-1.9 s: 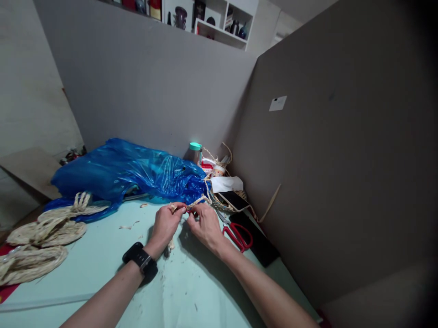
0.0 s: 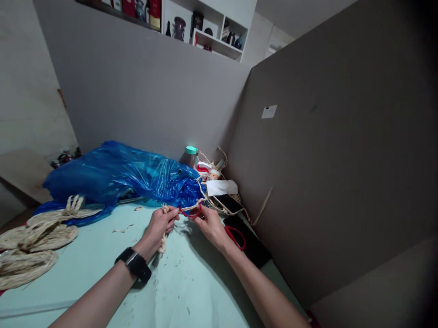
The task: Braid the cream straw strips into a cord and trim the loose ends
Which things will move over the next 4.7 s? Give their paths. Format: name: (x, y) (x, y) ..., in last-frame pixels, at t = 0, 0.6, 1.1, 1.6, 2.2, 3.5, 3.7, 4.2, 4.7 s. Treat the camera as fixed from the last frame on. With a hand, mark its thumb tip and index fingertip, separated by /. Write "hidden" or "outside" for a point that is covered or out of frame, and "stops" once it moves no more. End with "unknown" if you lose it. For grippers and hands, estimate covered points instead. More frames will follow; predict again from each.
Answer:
braided cream straw cord: (190, 208) (194, 211) (193, 214) (198, 226) (181, 227) (181, 227) (181, 230) (179, 231) (176, 235)
short red string: (188, 214) (186, 214) (180, 217) (173, 221) stops
left hand: (179, 207)/(180, 205) (188, 213)/(189, 213) (190, 215)/(190, 219) (183, 247)/(184, 257) (158, 207)/(167, 218) (176, 236)/(179, 247) (175, 235)/(178, 248) (175, 234)/(179, 239) (173, 232)/(177, 240)
right hand: (188, 212)/(188, 212) (186, 203)/(185, 200) (184, 206)/(182, 206) (213, 186)/(208, 189) (224, 142)/(217, 142) (187, 232)/(186, 230) (185, 237)/(180, 232) (186, 238)/(183, 235) (185, 242)/(180, 246)

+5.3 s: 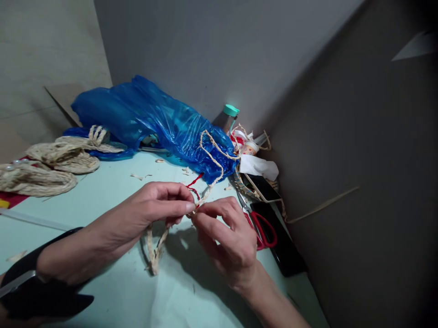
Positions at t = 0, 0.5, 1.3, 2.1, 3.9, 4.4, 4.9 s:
braided cream straw cord: (194, 210) (183, 210) (171, 249) (171, 241) (188, 204) (143, 217) (145, 193)
left hand: (195, 208)/(193, 212) (193, 196)/(186, 203) (203, 206)/(200, 213) (192, 210)/(183, 216) (180, 217)/(176, 222) (192, 286)/(187, 294) (103, 209)/(98, 218)
right hand: (204, 224)/(187, 225) (203, 216)/(203, 219) (203, 208)/(206, 212) (196, 212)/(190, 207) (168, 265)/(164, 287) unknown

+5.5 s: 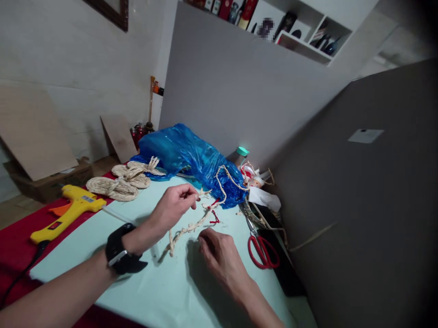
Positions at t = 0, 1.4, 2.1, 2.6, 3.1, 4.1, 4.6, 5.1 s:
braided cream straw cord: (191, 227) (210, 197) (228, 208) (224, 200) (223, 201) (206, 232) (212, 236) (205, 226)
left hand: (199, 195)/(197, 203) (211, 196)/(209, 192) (225, 215)/(228, 214) (226, 220)/(226, 220) (228, 221)/(225, 222) (223, 205)/(223, 201) (211, 180)/(207, 181) (196, 166)/(196, 165)
right hand: (202, 241)/(200, 250) (155, 226)/(152, 241) (65, 225)/(64, 223) (82, 251)/(75, 217) (76, 250)/(55, 231) (125, 277)/(112, 247) (219, 249)/(210, 245) (211, 265)/(208, 264)

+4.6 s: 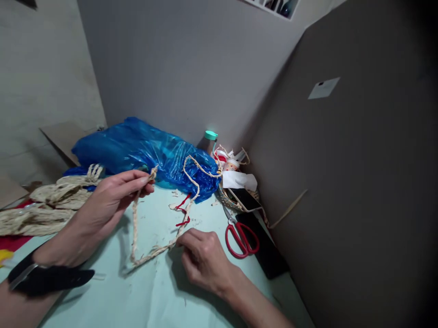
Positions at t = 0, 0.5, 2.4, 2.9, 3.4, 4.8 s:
braided cream straw cord: (163, 249) (153, 238) (154, 194) (142, 187) (142, 190) (155, 204)
red-handled scissors: (237, 231) (237, 231) (251, 237) (217, 232) (222, 219) (206, 231)
left hand: (152, 178)/(150, 181) (124, 166)/(124, 164) (167, 216)/(161, 209) (160, 205)/(163, 196) (162, 208)/(168, 209) (180, 227)/(179, 228)
right hand: (185, 256)/(174, 253) (178, 277)/(174, 277) (229, 225)/(221, 223) (220, 237)/(221, 236) (211, 240)/(211, 206) (200, 233)/(197, 225)

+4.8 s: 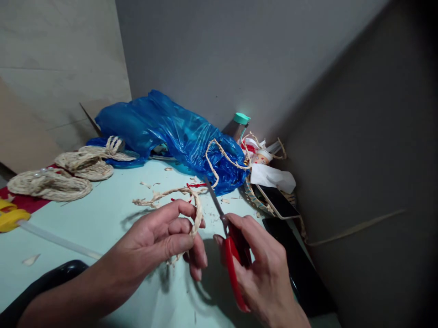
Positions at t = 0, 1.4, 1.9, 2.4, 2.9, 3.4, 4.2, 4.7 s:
braided cream straw cord: (171, 192) (176, 212) (207, 239) (170, 226) (170, 228) (179, 217) (172, 229) (174, 223)
red-handled scissors: (229, 235) (222, 240) (235, 246) (251, 229) (217, 237) stops
left hand: (201, 229)/(198, 230) (201, 253)/(211, 235) (195, 231)/(206, 235) (185, 211)/(175, 220) (186, 210)/(180, 221) (184, 213)/(184, 212) (189, 212)/(187, 210) (192, 213)/(188, 209)
right hand: (224, 239)/(221, 227) (196, 268)/(210, 220) (224, 251)/(212, 222) (234, 225)/(238, 210) (221, 247)/(212, 218) (221, 251)/(212, 216) (231, 239)/(220, 214) (228, 238)/(216, 217)

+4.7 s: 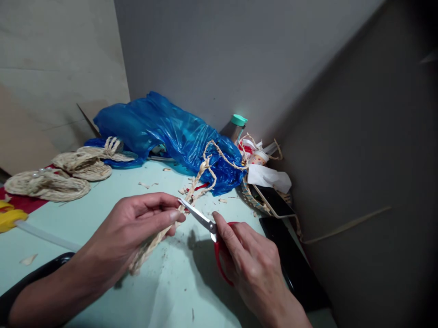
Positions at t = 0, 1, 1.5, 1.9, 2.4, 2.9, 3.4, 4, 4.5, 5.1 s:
braided cream straw cord: (172, 221) (176, 235) (178, 237) (182, 223) (183, 210) (187, 220) (206, 253) (204, 250) stops
red-handled scissors: (216, 233) (224, 237) (221, 242) (221, 243) (221, 241) (245, 233) (234, 233) (267, 219) (267, 219) (248, 227)
left hand: (190, 211)/(186, 207) (189, 226)/(191, 230) (191, 228)/(192, 238) (187, 223)/(189, 238) (184, 221)/(178, 245) (189, 224)/(181, 247) (211, 264)/(191, 292) (204, 257)/(197, 275) (204, 257)/(200, 271) (204, 254)/(199, 271)
right hand: (225, 236)/(214, 216) (228, 250)/(222, 218) (226, 247)/(217, 227) (227, 246)/(218, 225) (229, 242)/(221, 224) (223, 230)/(225, 222) (210, 244)/(217, 220) (250, 213)/(252, 212) (250, 215)/(250, 200) (228, 235)/(228, 211)

